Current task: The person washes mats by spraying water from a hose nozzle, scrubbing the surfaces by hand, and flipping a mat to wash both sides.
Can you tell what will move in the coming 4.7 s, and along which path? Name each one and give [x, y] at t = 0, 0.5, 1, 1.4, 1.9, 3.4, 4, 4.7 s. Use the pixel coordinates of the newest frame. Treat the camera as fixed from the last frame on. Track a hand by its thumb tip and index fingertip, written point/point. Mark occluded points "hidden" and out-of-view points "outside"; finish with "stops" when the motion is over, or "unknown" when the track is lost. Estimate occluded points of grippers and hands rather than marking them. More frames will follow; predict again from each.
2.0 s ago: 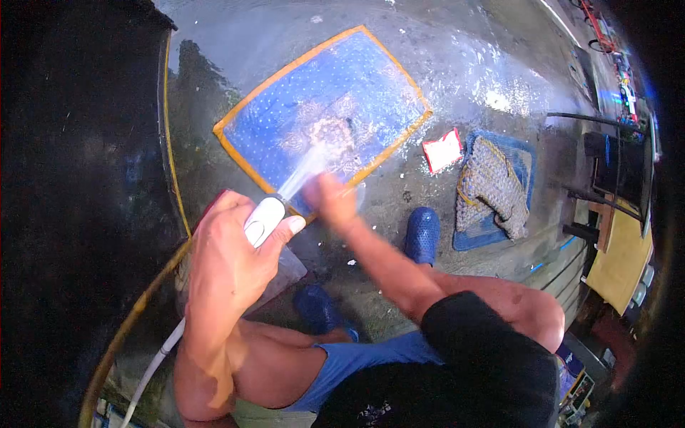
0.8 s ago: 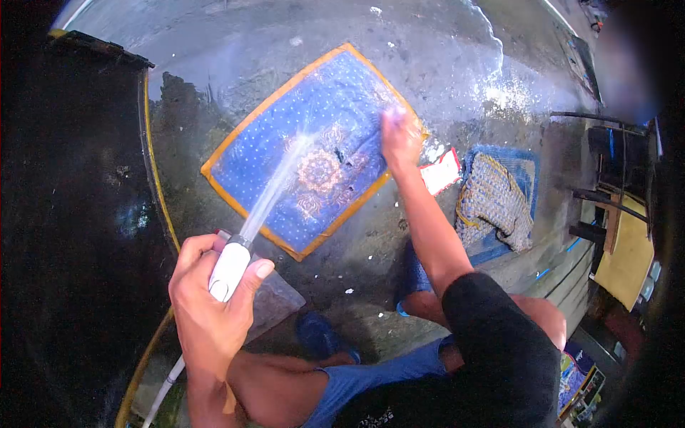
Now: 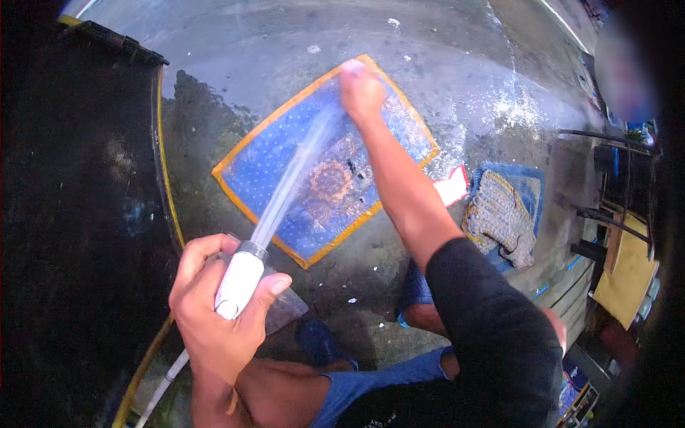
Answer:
white hose spray nozzle: [240, 281] [229, 300] [222, 305] [231, 304] [216, 308] [240, 266] [268, 288] [243, 319]
pink and white scrub brush: [353, 73] [376, 63] [402, 94] [337, 71] [357, 59] [438, 136] [367, 168] [395, 108]
left hand: [286, 279]/[250, 269] [273, 297]/[237, 285] [261, 301]/[231, 289] [272, 300]/[239, 287] [255, 304]/[227, 293] [281, 263]/[253, 256] [306, 286]/[278, 273] [282, 319]/[252, 308]
right hand: [347, 73]/[350, 76] [371, 66]/[373, 67] [397, 88]/[402, 94] [324, 76]/[333, 76] [337, 63]/[345, 65] [432, 129]/[440, 141] [360, 168]/[373, 168] [375, 111]/[390, 113]

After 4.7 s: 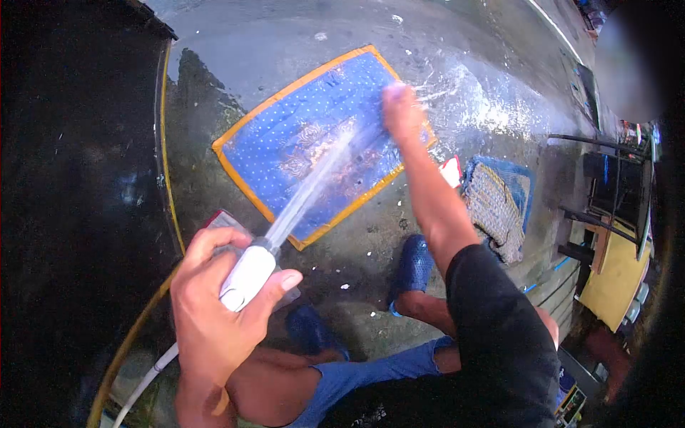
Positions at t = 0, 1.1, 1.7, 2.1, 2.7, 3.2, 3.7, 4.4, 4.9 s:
white hose spray nozzle: [248, 276] [200, 247] [171, 270] [168, 268] [203, 265] [220, 268] [241, 263] [241, 275] [264, 265]
pink and white scrub brush: [395, 96] [308, 96] [287, 89] [253, 195] [304, 238] [320, 187] [350, 174] [347, 177] [429, 134]
left hand: [291, 276]/[258, 264] [227, 237]/[206, 243] [193, 261]/[167, 261] [191, 261]/[166, 259] [230, 265]/[201, 263] [248, 266]/[220, 262] [269, 261]/[240, 250] [271, 270]/[244, 260] [293, 263]/[269, 249]
right hand: [376, 97]/[390, 102] [298, 102]/[309, 91] [276, 88]/[292, 84] [246, 197]/[250, 184] [291, 234]/[298, 224] [311, 188]/[326, 181] [340, 181]/[356, 176] [339, 180]/[351, 177] [421, 128]/[429, 137]

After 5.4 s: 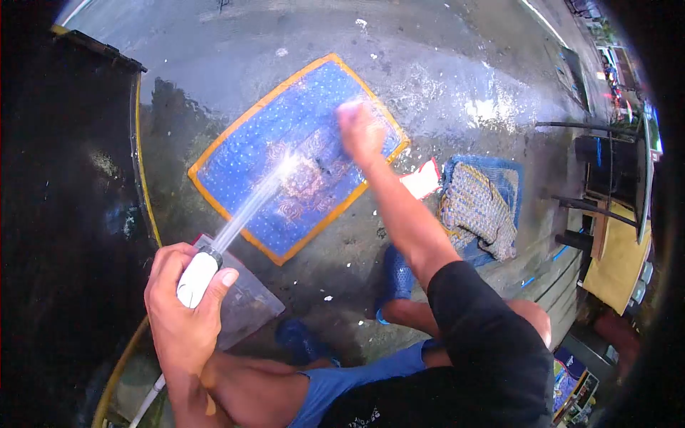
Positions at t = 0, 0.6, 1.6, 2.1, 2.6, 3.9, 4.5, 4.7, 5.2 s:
white hose spray nozzle: [198, 278] [199, 279] [179, 293] [165, 290] [157, 294] [190, 294] [204, 273] [196, 282] [198, 281]
pink and white scrub brush: [350, 114] [317, 55] [273, 109] [247, 134] [206, 156] [337, 155] [254, 232] [327, 196] [363, 108]
left hand: [229, 274]/[201, 267] [233, 272]/[203, 265] [209, 286]/[179, 280] [191, 284]/[164, 278] [176, 288]/[153, 282] [212, 295]/[188, 287] [226, 274]/[202, 268] [221, 280]/[197, 269] [227, 281]/[202, 271]
right hand: [340, 112]/[353, 113] [312, 53]/[326, 55] [268, 116]/[279, 110] [247, 137]/[257, 134] [207, 157]/[213, 149] [331, 152]/[345, 155] [248, 231]/[255, 225] [325, 198]/[334, 196] [355, 112]/[366, 116]

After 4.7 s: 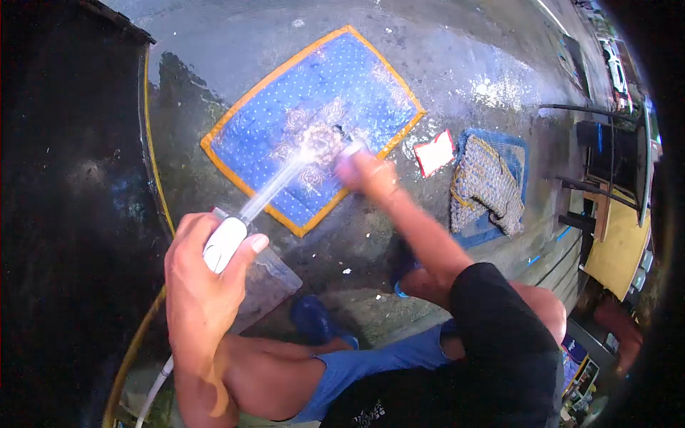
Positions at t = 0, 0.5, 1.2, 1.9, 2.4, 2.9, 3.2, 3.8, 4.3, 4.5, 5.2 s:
white hose spray nozzle: [225, 243] [229, 240] [240, 231] [178, 243] [204, 249] [229, 246] [220, 260] [238, 224] [213, 252] [204, 271] [211, 263]
pink and white scrub brush: [349, 162] [385, 75] [237, 145] [196, 153] [331, 117] [397, 122] [408, 83] [281, 198] [418, 157] stops
left hand: [256, 238]/[226, 229] [264, 239]/[234, 229] [274, 227]/[242, 217] [202, 226]/[177, 231] [233, 238]/[203, 238] [264, 239]/[233, 236] [254, 253]/[221, 247] [266, 217]/[235, 205] [246, 247]/[212, 241] [234, 263]/[199, 259] [245, 260]/[204, 247]
right hand: [345, 165]/[354, 163] [375, 81]/[385, 85] [238, 148]/[241, 140] [194, 159]/[199, 153] [319, 121]/[332, 122] [390, 121]/[403, 125] [404, 76]/[413, 85] [275, 198]/[282, 180] [378, 124]/[406, 103] [307, 88]/[337, 61] [233, 168]/[227, 129]

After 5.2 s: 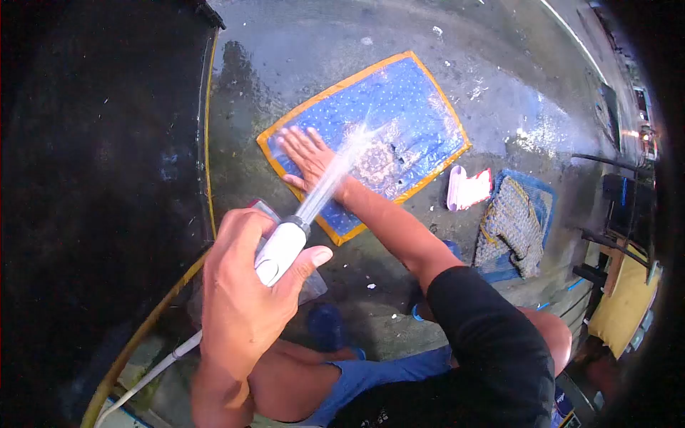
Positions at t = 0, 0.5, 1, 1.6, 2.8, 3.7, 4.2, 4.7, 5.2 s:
white hose spray nozzle: [280, 251] [285, 250] [294, 253] [287, 265] [274, 263] [245, 295] [225, 314] [228, 319] [261, 271]
blue mat with orange border: [365, 142] [365, 142] [365, 142] [365, 142] [365, 142] [365, 142] [367, 140] [383, 91] [389, 120]
left hand: [315, 254]/[277, 235] [318, 254]/[281, 235] [331, 253]/[293, 238] [330, 264]/[290, 248] [313, 262]/[274, 249] [281, 292]/[244, 288] [264, 319]/[220, 309] [270, 325]/[222, 313] [301, 273]/[255, 268]
right hand: [287, 166]/[288, 129] [295, 211]/[291, 177] [392, 131]/[418, 110] [440, 119]/[471, 133] [361, 145]/[380, 118] [311, 181]/[321, 154] [327, 200]/[330, 172] [431, 104]/[424, 115] [359, 124]/[400, 95]

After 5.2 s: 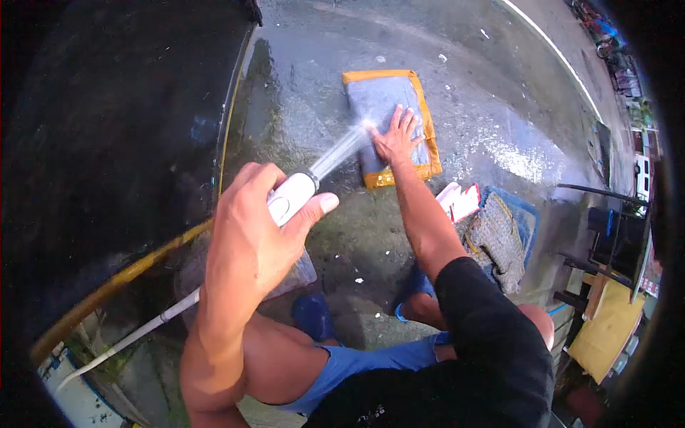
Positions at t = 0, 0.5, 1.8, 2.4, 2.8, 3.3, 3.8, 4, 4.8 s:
white hose spray nozzle: [290, 197] [296, 187] [289, 219] [256, 243] [253, 229] [289, 202] [272, 210] [275, 207] [274, 212]
blue mat with orange border: [392, 128] [389, 127] [387, 130] [382, 151] [376, 121] [382, 134] stops
pink and white scrub brush: [446, 196] [446, 196] [446, 196] [446, 196] [446, 196] [446, 196] [379, 136] [343, 141] [315, 163]
left hand: [324, 202]/[284, 196] [328, 192]/[295, 181] [324, 226]/[277, 219] [302, 248]/[259, 241] [297, 233]/[259, 226] [322, 208]/[286, 202] [307, 211]/[273, 209] [314, 209]/[277, 208] [307, 220]/[270, 213]
right hand: [366, 127]/[404, 108] [353, 110]/[372, 89] [419, 108]/[426, 108] outside [458, 86]/[458, 94] [444, 190]/[463, 196] [367, 143]/[384, 135] [317, 160]/[344, 134] [312, 181]/[317, 166]

